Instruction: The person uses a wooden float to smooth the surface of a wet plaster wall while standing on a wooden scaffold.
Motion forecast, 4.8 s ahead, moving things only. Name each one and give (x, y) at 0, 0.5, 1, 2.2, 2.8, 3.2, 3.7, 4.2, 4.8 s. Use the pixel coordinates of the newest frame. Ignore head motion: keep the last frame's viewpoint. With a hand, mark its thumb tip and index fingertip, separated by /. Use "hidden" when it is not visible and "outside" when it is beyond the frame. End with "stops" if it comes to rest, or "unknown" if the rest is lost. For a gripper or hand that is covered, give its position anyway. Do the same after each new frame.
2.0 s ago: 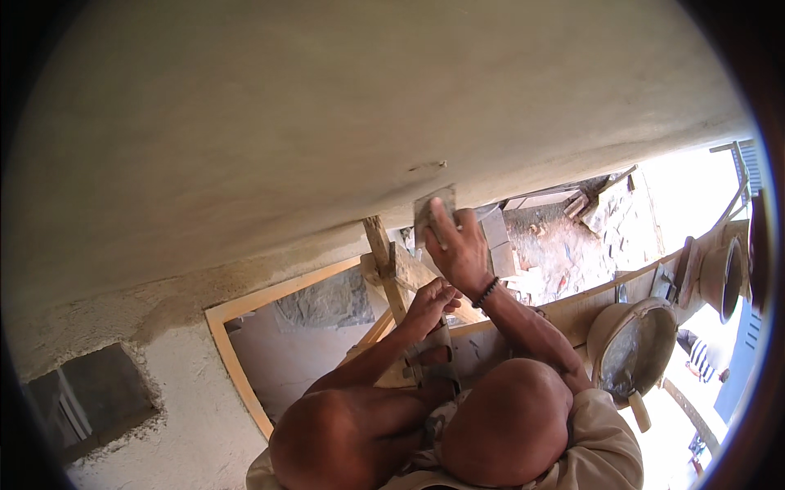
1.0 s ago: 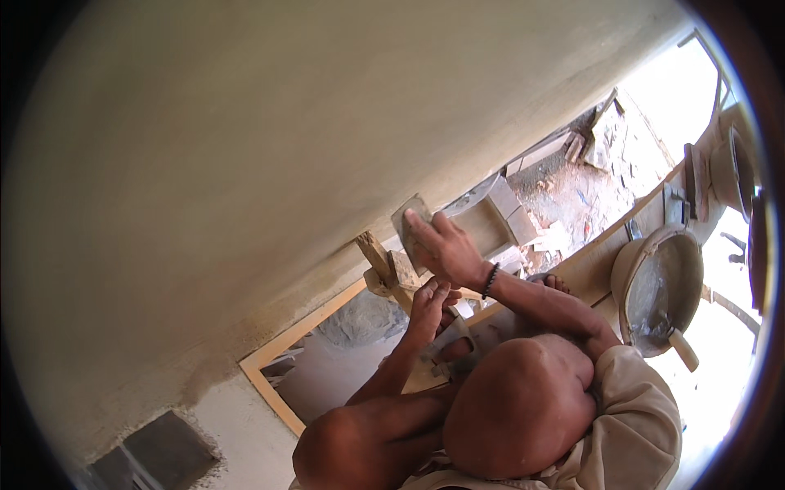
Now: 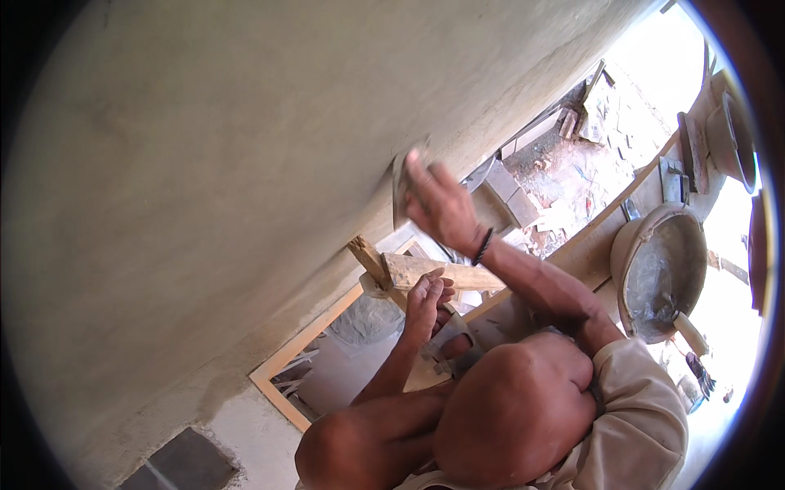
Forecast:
rectangular wooden plastering float: (410, 184) (399, 207) (404, 201) (445, 140) (470, 156) (444, 150) (416, 184) (401, 193) (415, 229)
left hand: (438, 278)/(443, 270) (436, 281)/(440, 272) (425, 285)/(429, 275) (431, 275)/(433, 267) (432, 277)/(434, 269) (431, 279)/(433, 271) (429, 283)/(430, 275) (429, 283)/(429, 274) (420, 286)/(422, 276)
right hand: (414, 200)/(412, 149) (403, 217)/(394, 175) (411, 207)/(404, 163) (451, 162)/(453, 105) (487, 156)/(476, 98) (453, 170)/(448, 112) (426, 202)/(419, 158) (411, 213)/(406, 161) (424, 235)/(415, 190)

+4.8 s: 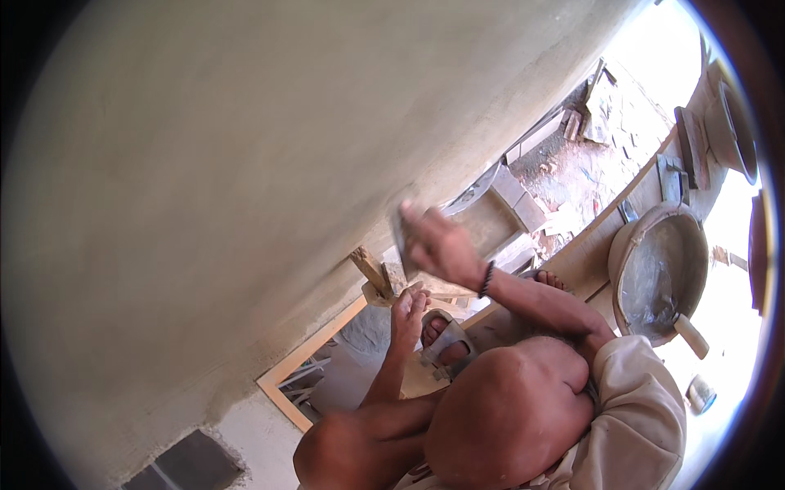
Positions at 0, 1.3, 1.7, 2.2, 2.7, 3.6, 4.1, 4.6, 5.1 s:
rectangular wooden plastering float: (408, 239) (537, 23) (520, 78) (440, 57) (513, 64) (464, 102) (486, 22) (541, 18) (557, 30)
left hand: (419, 294)/(422, 284) (113, 320)/(62, 353) (125, 303)/(71, 338) (126, 309)/(74, 335) (121, 302)/(74, 317) (115, 302)/(68, 316) (117, 316)/(72, 332) (117, 310)/(73, 326) (116, 320)/(74, 329)
right hand: (418, 244)/(407, 201) (548, 24)/outside (525, 82)/(535, 44) (444, 92)/(460, 42) (515, 58)/(531, 31) (483, 89)/(500, 66) (502, 30)/(513, 8) (552, 13)/(560, 2) (572, 19)/(574, 11)

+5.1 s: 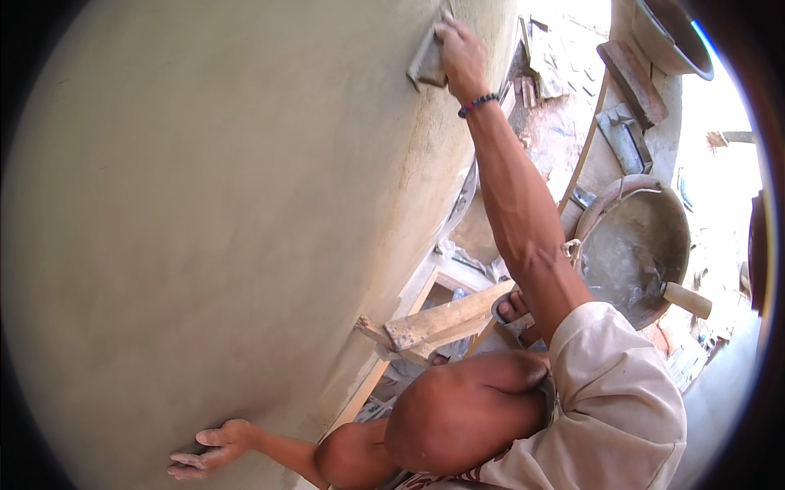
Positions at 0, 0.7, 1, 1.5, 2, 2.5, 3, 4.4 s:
rectangular wooden plastering float: (429, 54) (342, 150) (413, 86) (371, 97) (367, 21) outside outside (293, 40)
right hand: (436, 35)/(437, 20) (373, 112)/(371, 82) (408, 73)/(410, 47) (388, 63)/(392, 40) (380, 8)/outside outside outside outside

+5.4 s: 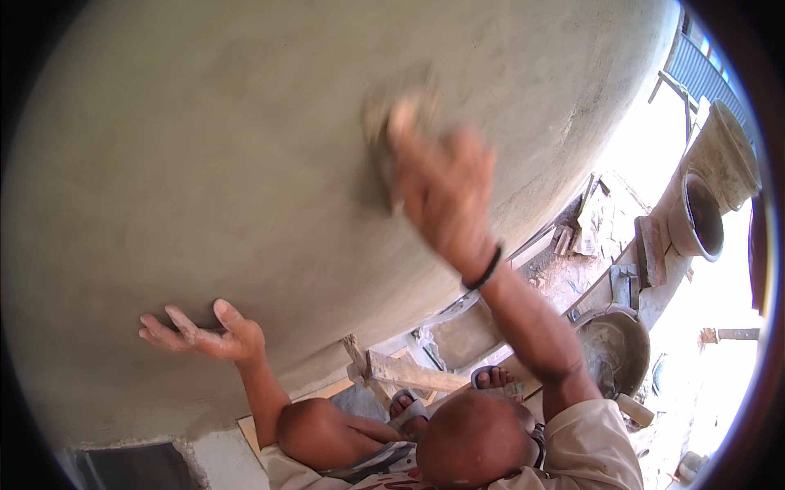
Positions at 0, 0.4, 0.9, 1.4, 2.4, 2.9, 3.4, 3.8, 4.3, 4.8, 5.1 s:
rectangular wooden plastering float: (399, 137) (336, 120) (422, 222) (439, 228) (472, 186) (492, 195) (500, 196) (502, 181) (471, 157) (464, 91) (561, 69)
left hand: (216, 302)/(166, 301) (208, 324)/(159, 319) (202, 336)/(154, 328) (238, 297)/(189, 291) (241, 300)/(201, 293) (244, 298)/(200, 289) (253, 292)/(207, 282) (248, 292)/(199, 283) (240, 296)/(193, 290) (234, 300)/(194, 297) (229, 325)/(192, 314)
right hand: (425, 140)/(417, 106) (381, 160)/(346, 115) (438, 222)/(449, 191) (430, 234)/(432, 210) (470, 194)/(481, 166) (489, 191)/(502, 169) (509, 184)/(518, 168) (511, 170)/(523, 152) (495, 142)/(505, 117) (492, 88)/(493, 54) (577, 54)/(577, 37)

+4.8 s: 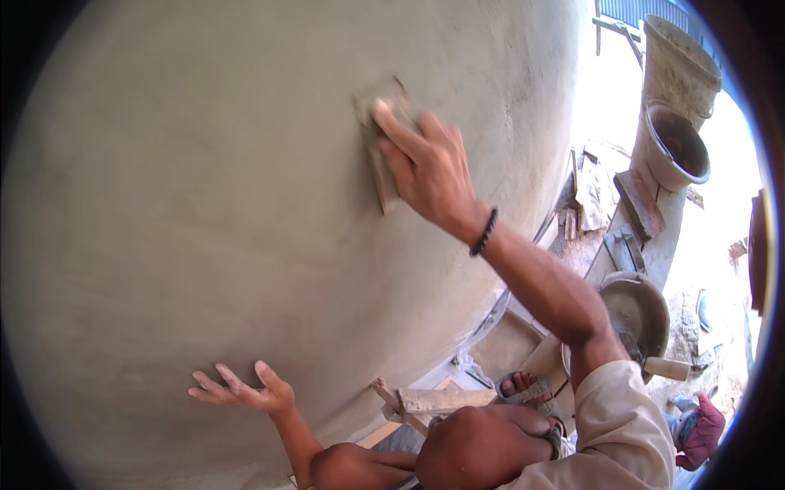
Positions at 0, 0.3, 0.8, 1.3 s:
rectangular wooden plastering float: (386, 142) (473, 76) (438, 56) (346, 59)
left hand: (255, 364)/(220, 366) (251, 383)/(220, 378) (317, 353)/(308, 380) (351, 290)/(339, 292)
right hand: (410, 128)/(399, 97) (481, 54)/(477, 36) (438, 37)/(430, 9) (362, 39)/(328, 15)

